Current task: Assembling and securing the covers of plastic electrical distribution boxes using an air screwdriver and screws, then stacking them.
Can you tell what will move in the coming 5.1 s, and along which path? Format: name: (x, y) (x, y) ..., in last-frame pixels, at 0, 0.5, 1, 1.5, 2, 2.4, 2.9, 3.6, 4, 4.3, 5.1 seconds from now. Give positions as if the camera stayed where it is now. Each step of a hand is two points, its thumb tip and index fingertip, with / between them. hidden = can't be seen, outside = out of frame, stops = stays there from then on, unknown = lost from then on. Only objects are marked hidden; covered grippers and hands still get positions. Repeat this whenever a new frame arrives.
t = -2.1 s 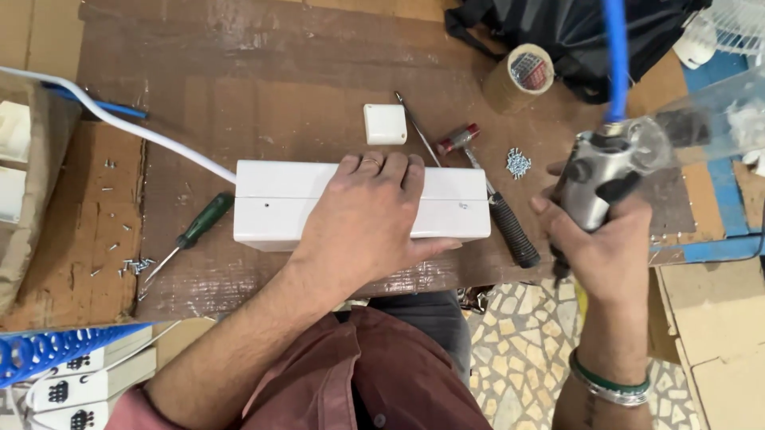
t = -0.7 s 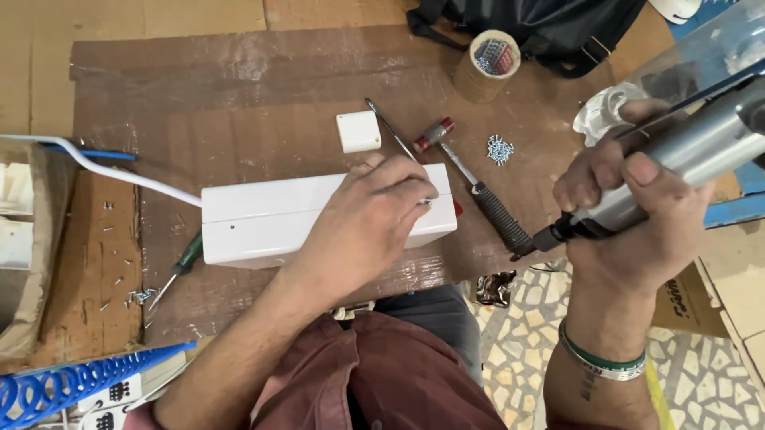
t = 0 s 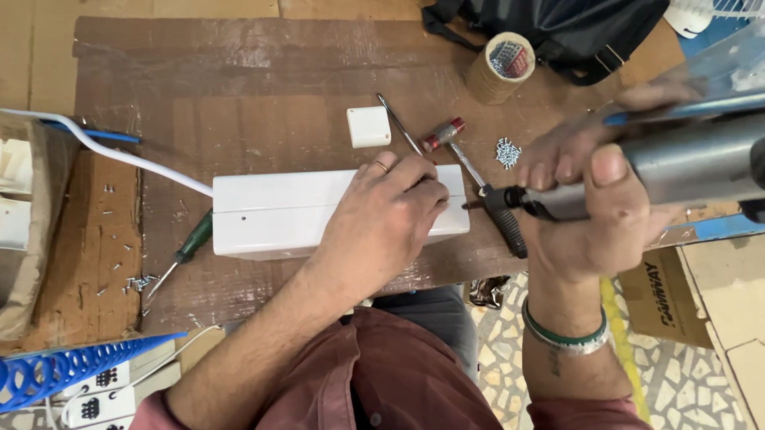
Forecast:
white distribution box with cable: (341, 213) (346, 213) (360, 208) (371, 204) stops
silver air screwdriver: (651, 177) (617, 169) (589, 177) (570, 175) (564, 143) (561, 127) (570, 129) (575, 126) (565, 118) (568, 130) (568, 125)
left hand: (441, 205)/(441, 195) (435, 208)/(443, 199) (459, 237)/(419, 171) (458, 233)/(423, 173) (459, 231)/(423, 176) stops
right hand: (602, 150)/(639, 92) (555, 157)/(578, 102) (478, 179)/(519, 127) (467, 176)/(507, 128) (462, 164)/(494, 111) (459, 161)/(482, 106) (466, 159)/(503, 121) (469, 157)/(502, 119) (464, 155)/(483, 116) (465, 158)/(494, 127) (468, 157)/(496, 124)

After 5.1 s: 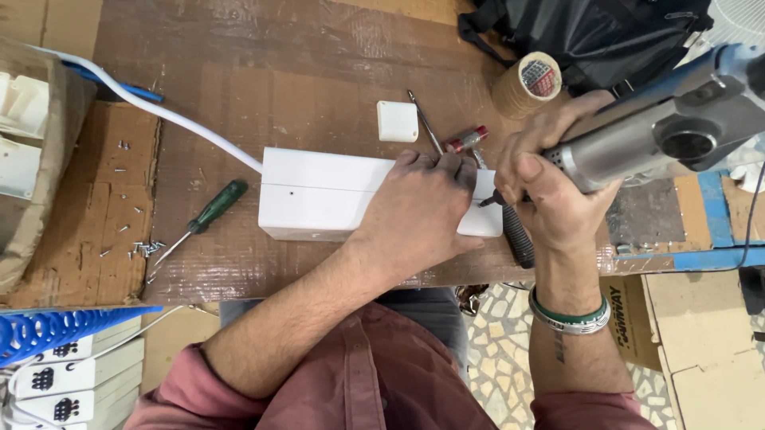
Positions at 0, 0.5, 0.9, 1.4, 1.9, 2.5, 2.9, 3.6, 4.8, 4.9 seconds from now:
silver air screwdriver: (628, 143) (626, 143) (626, 141) (622, 146) (628, 146) (703, 231) (680, 250) (664, 243) (378, 166) (362, 172)
small silver screw: (479, 205) (478, 205) (478, 205) (476, 204) (475, 204) (463, 196) stops
left hand: (477, 236)/(450, 179) (478, 235)/(451, 177) (480, 235)/(451, 176) (481, 234)/(452, 170) (476, 236)/(452, 169) (493, 156)/(501, 150) (505, 133)/(515, 143) (525, 147)/(518, 146) (265, 292)/(273, 280) (256, 282)/(264, 266)
right hand: (522, 161)/(554, 133) (519, 161)/(548, 109) (520, 160)/(557, 133) (514, 164)/(554, 141) (518, 162)/(560, 131) (647, 223)/(674, 208) (629, 247)/(643, 227) (614, 239)/(624, 229) (401, 172)/(363, 90) (394, 194)/(349, 118)

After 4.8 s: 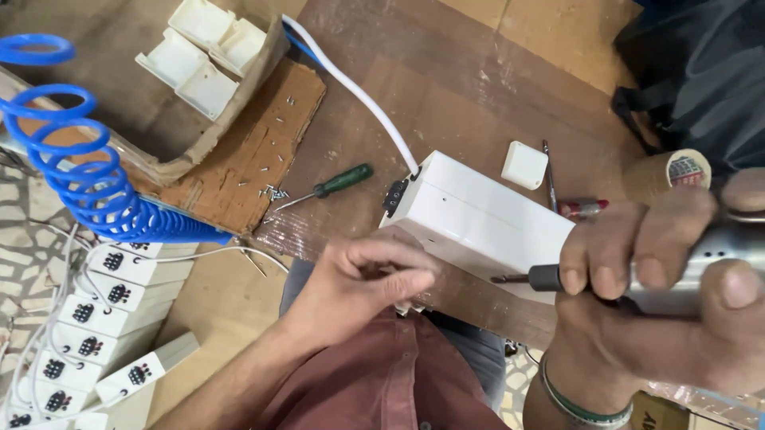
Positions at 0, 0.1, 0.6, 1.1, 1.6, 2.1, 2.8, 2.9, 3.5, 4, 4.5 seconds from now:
white distribution box with cable: (496, 229) (496, 229) (496, 229) (496, 229) (496, 229) (496, 229) (524, 249) stops
silver air screwdriver: (699, 265) (677, 261) (639, 238) (619, 229) (630, 231) (607, 173) (607, 177) (609, 180) (586, 186) (600, 182) (612, 164)
small silver screw: hidden hidden (441, 246) (442, 239) (453, 248) (448, 207) (452, 214) stops
left hand: (425, 286)/(434, 278) (426, 274)/(435, 262) (428, 258)/(439, 245) (424, 252)/(434, 240) (445, 260)/(451, 237) (442, 217)/(444, 155) (474, 243)/(473, 204) (463, 231)/(468, 214) (448, 227)/(459, 208) stops
right hand: (724, 283)/(746, 197) (689, 294)/(730, 220) (686, 241)/(693, 176) (675, 235)/(663, 178) (638, 250)/(667, 180) (546, 157)/(579, 103) (517, 171)/(554, 123) (513, 170)/(554, 124) (494, 181)/(537, 144) (523, 173)/(556, 134) (531, 173)/(573, 123)

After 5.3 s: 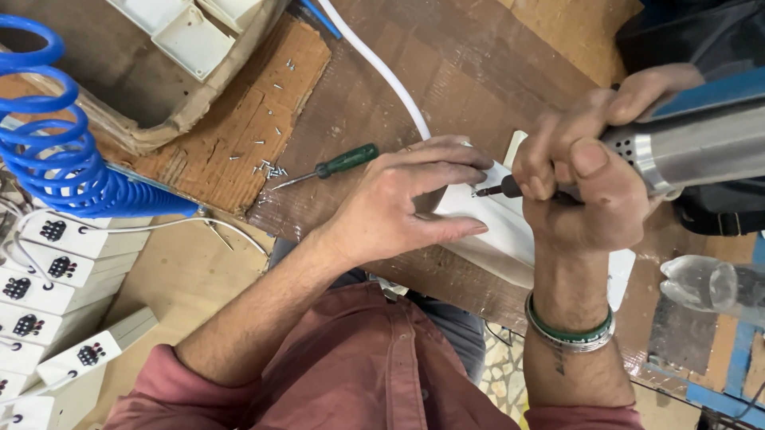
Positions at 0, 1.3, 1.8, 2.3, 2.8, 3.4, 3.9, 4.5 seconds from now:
white distribution box with cable: (516, 232) (518, 235) (517, 238) (516, 237) (519, 238) (522, 241) (516, 239) (531, 244)
silver air screwdriver: (669, 153) (668, 161) (669, 168) (673, 171) (682, 177) (688, 182) (674, 181) (671, 152)
right hand: (580, 151)/(630, 112) (583, 159)/(626, 106) (586, 167)/(634, 129) (584, 167)/(624, 122) (597, 168)/(619, 122) (593, 172)/(640, 134) (582, 172)/(637, 122) (536, 163)/(519, 168)

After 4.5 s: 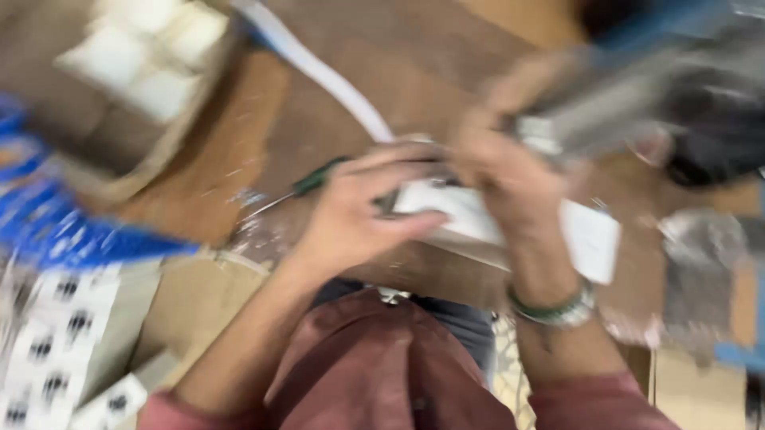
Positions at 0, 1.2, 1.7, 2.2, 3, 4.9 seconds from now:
white distribution box with cable: (496, 227) (513, 216) (372, 213) (210, 273) (49, 333) outside
silver air screwdriver: (604, 113) (622, 284) stops
left hand: (446, 226)/(448, 171) (365, 59)/(392, 21) unknown
right hand: (494, 148)/(481, 155) (530, 284)/(581, 231) (472, 270)/(483, 219) (206, 340)/(179, 288) (234, 262)/(223, 241) (382, 250)/(387, 232)

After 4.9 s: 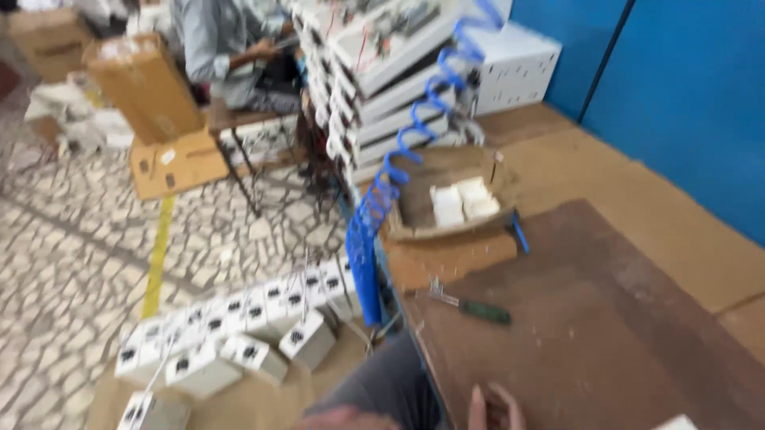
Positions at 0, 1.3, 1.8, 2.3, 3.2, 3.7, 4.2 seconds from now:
white distribution box with cable: (524, 72) (512, 31) (509, 70) (602, 124) hidden hidden outside
white distribution box with cable: (512, 45) (512, 45) (512, 45) (512, 45) (512, 45) (500, 59) (588, 96)
left hand: (423, 422)/(422, 418) (513, 53)/(514, 49) (506, 79)/(502, 46) (582, 131)/(582, 97) (639, 128)/(642, 124) (490, 71)/(481, 42) (578, 96)/(566, 76)

